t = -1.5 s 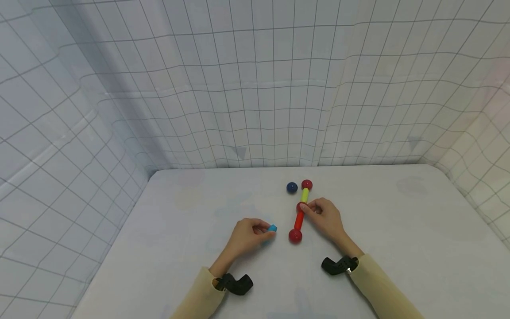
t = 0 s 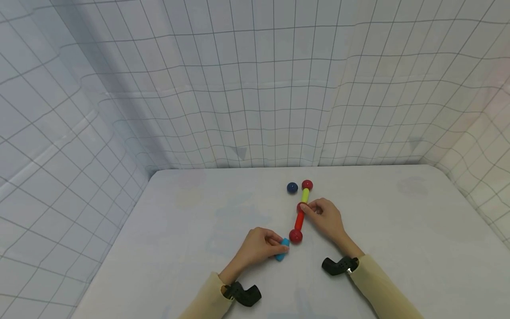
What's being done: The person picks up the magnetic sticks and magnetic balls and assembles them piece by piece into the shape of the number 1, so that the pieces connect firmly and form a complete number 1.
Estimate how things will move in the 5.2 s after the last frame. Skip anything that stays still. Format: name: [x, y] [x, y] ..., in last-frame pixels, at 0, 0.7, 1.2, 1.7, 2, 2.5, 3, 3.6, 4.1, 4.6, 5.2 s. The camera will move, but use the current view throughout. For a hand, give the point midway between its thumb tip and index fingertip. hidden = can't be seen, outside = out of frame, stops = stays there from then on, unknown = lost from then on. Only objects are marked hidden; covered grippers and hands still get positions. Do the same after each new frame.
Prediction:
light blue magnetic stick: [283, 249] [284, 251] [287, 252] [287, 252] [288, 252] [289, 253] stops
left hand: [277, 246] [279, 247] [281, 249] [282, 249] [282, 249] [283, 249] [285, 250] [287, 250] [284, 243] [276, 204] [278, 186]

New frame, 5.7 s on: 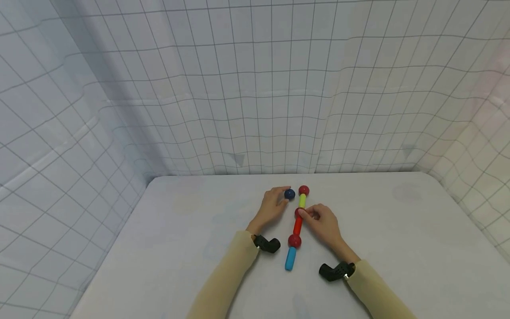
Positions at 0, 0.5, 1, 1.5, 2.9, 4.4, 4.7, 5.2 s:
dark blue magnetic ball: [289, 194] [289, 195] [288, 196] [283, 203] [277, 222] [276, 228] [276, 229] [275, 234]
left hand: [280, 194] [281, 194] [280, 195] [277, 201] [271, 221] [271, 227] [270, 228] [268, 233]

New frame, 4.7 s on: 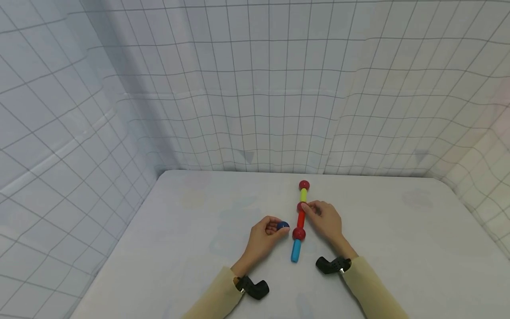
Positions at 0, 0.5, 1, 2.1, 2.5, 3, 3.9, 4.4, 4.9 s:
dark blue magnetic ball: [283, 227] [281, 233] [279, 233] [279, 234] [280, 236] [286, 246] [290, 255] [296, 258] [298, 259]
left hand: [277, 225] [275, 231] [273, 232] [272, 232] [273, 234] [280, 245] [285, 255] [291, 259] [292, 260]
right hand: [296, 206] [297, 206] [300, 220] [289, 248] [291, 247] [292, 246] [293, 242] stops

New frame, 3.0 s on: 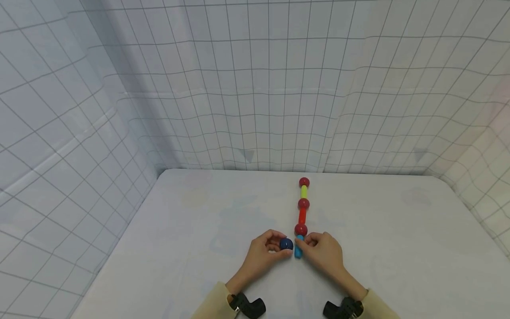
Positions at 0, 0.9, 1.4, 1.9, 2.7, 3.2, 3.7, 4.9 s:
dark blue magnetic ball: [286, 245] [291, 253] [297, 257] [299, 257] stops
left hand: [280, 243] [286, 254] [291, 257] [293, 259] stops

